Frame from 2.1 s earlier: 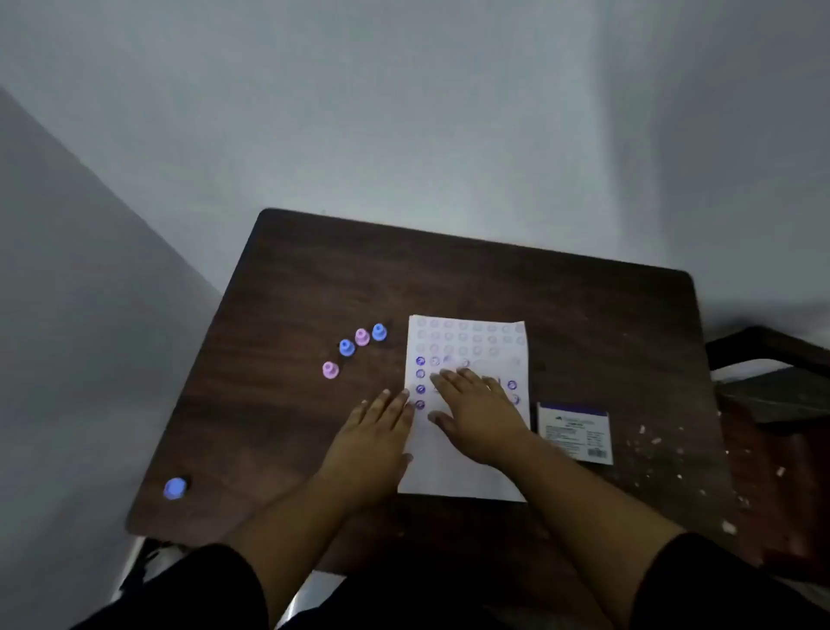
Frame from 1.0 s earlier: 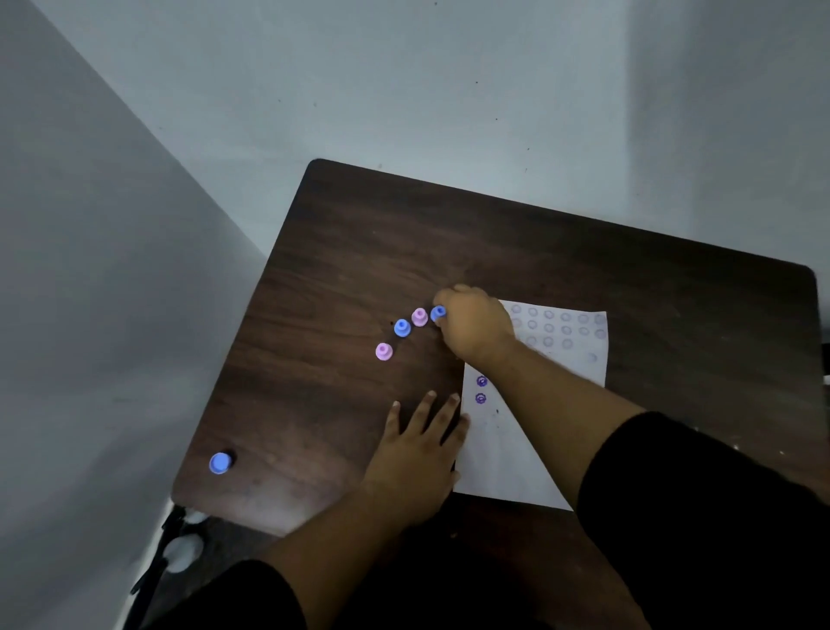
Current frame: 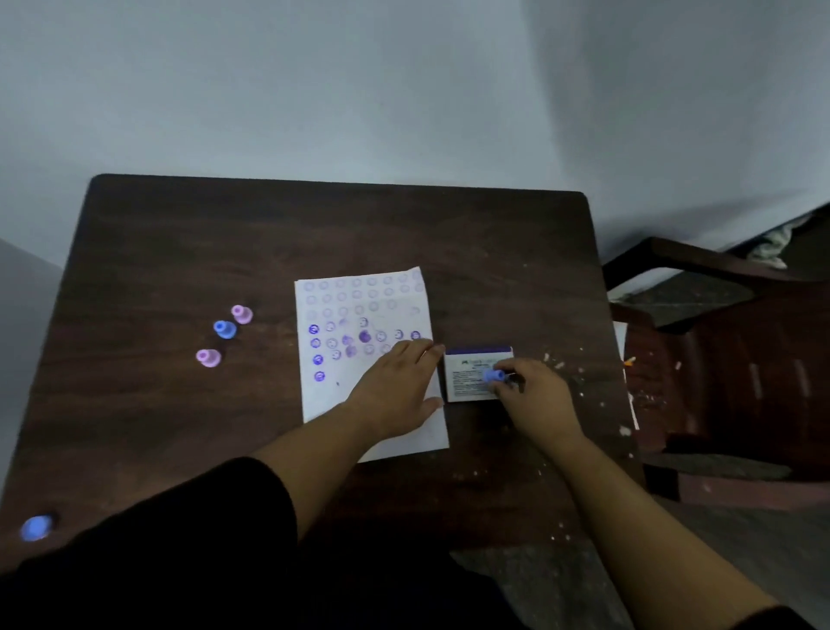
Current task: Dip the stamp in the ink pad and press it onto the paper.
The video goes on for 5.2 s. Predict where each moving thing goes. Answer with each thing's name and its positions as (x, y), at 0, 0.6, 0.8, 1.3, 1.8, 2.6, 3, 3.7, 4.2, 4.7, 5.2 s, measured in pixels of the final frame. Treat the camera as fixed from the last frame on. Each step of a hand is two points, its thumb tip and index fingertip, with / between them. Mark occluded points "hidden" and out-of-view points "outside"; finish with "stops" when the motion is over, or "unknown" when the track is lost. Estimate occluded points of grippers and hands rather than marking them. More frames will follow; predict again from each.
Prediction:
small blue stamp: (493, 377) (515, 405) (516, 406) (533, 404) (519, 388) (469, 364) (469, 363) (468, 362) (416, 360) (343, 373) (340, 377)
hinged ink pad lid: (476, 373) (486, 373) (493, 364) (485, 323) (477, 324) stops
left hand: (444, 396)/(441, 340) (468, 400)/(467, 341) (476, 386)/(465, 353) (451, 314)/(456, 312) (446, 315)/(448, 309) (346, 448)/(321, 367) (340, 455)/(322, 365) (332, 466)/(316, 376) (326, 463)/(308, 371) stops
right hand: (490, 383)/(492, 367) (511, 409)/(514, 396) (514, 410)/(516, 395) (532, 407)/(533, 392) (519, 390)/(520, 372) (467, 361)/(471, 359) (467, 361)/(471, 362) (463, 362)/(469, 363) (411, 360)/(417, 361) (338, 371)/(350, 374) (334, 379)/(346, 379)

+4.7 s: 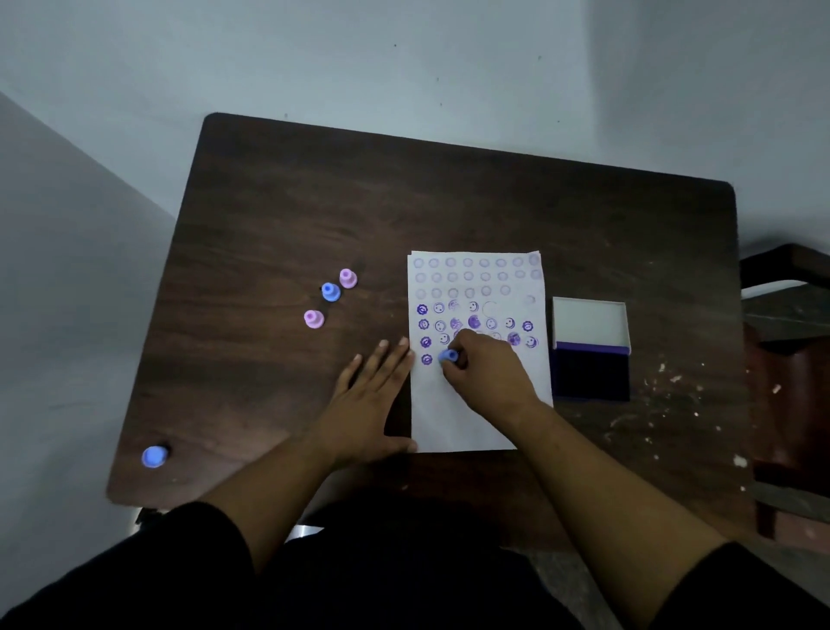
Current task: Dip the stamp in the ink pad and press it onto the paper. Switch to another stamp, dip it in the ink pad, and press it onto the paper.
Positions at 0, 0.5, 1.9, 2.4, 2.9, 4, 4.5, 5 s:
small blue stamp: (449, 356) (444, 358) (374, 270) stops
small pink stamp: (348, 278) (348, 278) (348, 278) (348, 278) (351, 278) (596, 381) stops
left hand: (416, 443)/(409, 348) (418, 440)/(409, 347) (414, 440)/(407, 349) (415, 440)/(407, 350) (414, 439)/(407, 349) (430, 420)/(417, 353) (571, 450)/(583, 387) (556, 449)/(563, 388)
right hand: (445, 353)/(456, 358) (438, 360)/(451, 362) (372, 271)/(375, 268) (361, 279)/(359, 253) (344, 270)/(344, 265) (597, 377)/(598, 380) stops

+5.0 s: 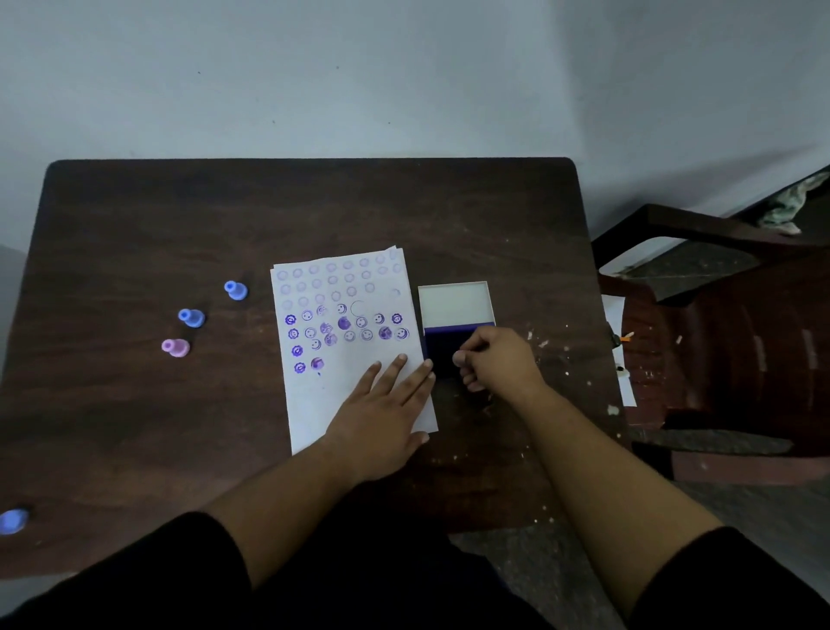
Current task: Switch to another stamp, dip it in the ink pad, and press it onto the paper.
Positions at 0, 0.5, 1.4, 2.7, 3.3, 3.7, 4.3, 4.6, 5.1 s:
small pink stamp: (460, 357) (459, 356) (341, 360) (338, 353) (219, 303) stops
small blue stamp: (191, 317) (191, 317) (191, 317) (191, 317) (191, 317) (191, 317) (191, 319) (266, 289) (463, 342)
left hand: (429, 431)/(431, 371) (427, 430)/(431, 370) (296, 441)/(283, 372) (290, 435)/(275, 367) (286, 436)/(272, 370) (285, 436)/(272, 369) (286, 437)/(275, 374) (286, 439)/(274, 370) (294, 441)/(275, 374)
right hand: (461, 353)/(462, 352) (458, 351)/(460, 349) (329, 360)/(338, 363) (325, 349)/(332, 353) (196, 299)/(209, 296) (200, 300)/(208, 306) (179, 319)/(184, 314) (248, 293)/(256, 284) (454, 341)/(459, 345)

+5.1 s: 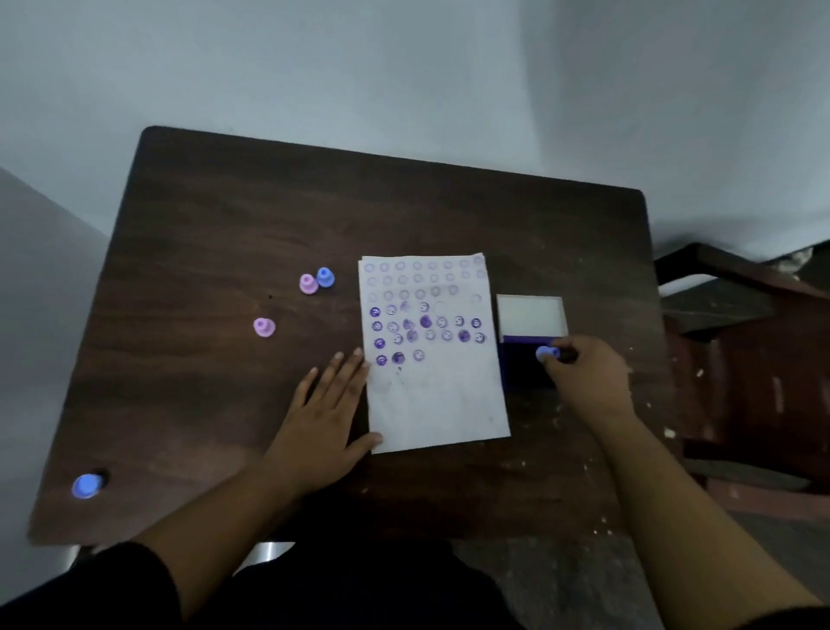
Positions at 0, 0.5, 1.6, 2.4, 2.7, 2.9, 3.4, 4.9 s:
small blue stamp: (546, 353) (531, 356) (521, 348) (438, 357) (439, 358) (438, 358) (485, 307) (296, 317)
left hand: (379, 432)/(363, 363) (390, 450)/(366, 378) (391, 446)/(368, 372) (380, 439)/(367, 374) (381, 437)/(366, 372) (383, 437)/(368, 372) (376, 439)/(364, 373) (369, 443)/(362, 394)
right hand: (542, 351)/(546, 355) (532, 353)/(534, 356) (524, 345)/(525, 349) (438, 357)/(439, 351) (436, 357)/(439, 352) (435, 356)/(439, 353) (483, 309)/(482, 304) (300, 322)/(290, 297)

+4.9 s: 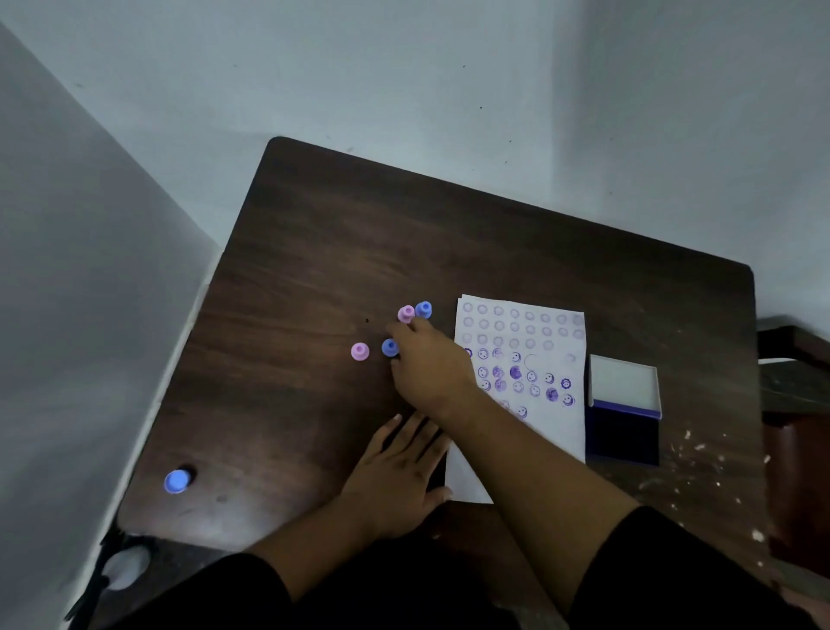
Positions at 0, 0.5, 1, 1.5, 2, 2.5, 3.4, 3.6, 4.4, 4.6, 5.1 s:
small pink stamp: (359, 351) (359, 351) (359, 351) (354, 360) (610, 415) (634, 437) (631, 432) (584, 421) (544, 413) stops
left hand: (448, 490)/(442, 434) (453, 485)/(455, 419) (453, 485)/(454, 418) (454, 486)/(445, 427) (451, 495)/(447, 425) (455, 485)/(456, 417) stops
right hand: (400, 355)/(392, 328) (478, 347)/(472, 350) (395, 325)/(391, 311) (364, 362)/(359, 356) (616, 419)/(611, 409) (644, 437)/(643, 436) (641, 432)/(634, 436) (593, 420)/(593, 418) (547, 413)/(547, 406) (548, 408)/(544, 399) (545, 410)/(540, 403)

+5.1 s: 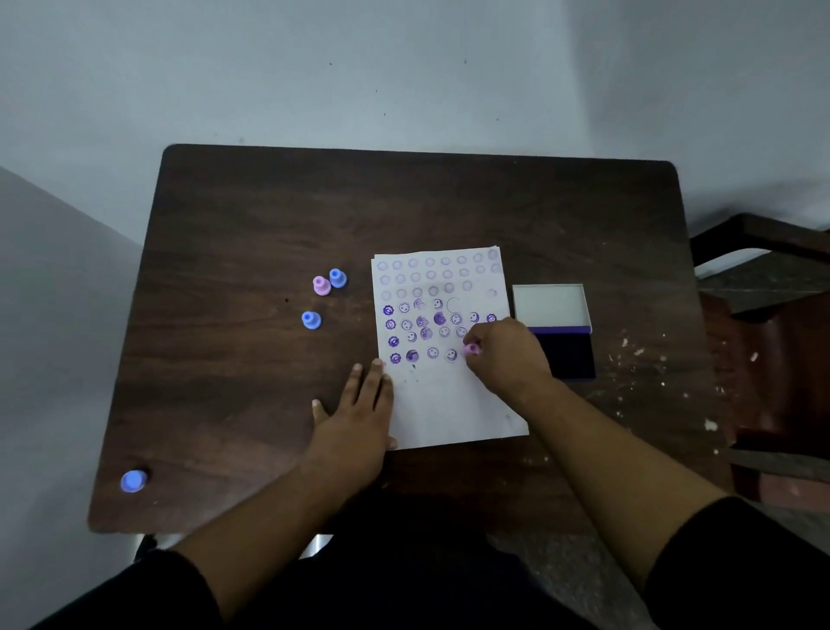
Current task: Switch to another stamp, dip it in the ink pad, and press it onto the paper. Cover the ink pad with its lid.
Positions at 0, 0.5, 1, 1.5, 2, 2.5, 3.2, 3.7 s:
small pink stamp: (472, 349) (520, 328) (444, 322) (313, 345) (302, 348) stops
hinged ink pad lid: (550, 305) (550, 305) (550, 305) (550, 305) (550, 305) (550, 305) (547, 305) (564, 327)
left hand: (393, 439)/(385, 376) (394, 438)/(385, 377) (393, 440)/(381, 376) (380, 466)/(385, 404) (370, 464)/(381, 410) (374, 463)/(387, 404) (401, 456)/(389, 410) (401, 453)/(389, 410)
right hand: (469, 347)/(466, 342) (520, 323)/(519, 319) (441, 321)/(440, 315) (309, 340)/(312, 341) (295, 347)/(296, 336) (468, 308)/(470, 296) (594, 314)/(589, 315) (610, 332)/(601, 316)

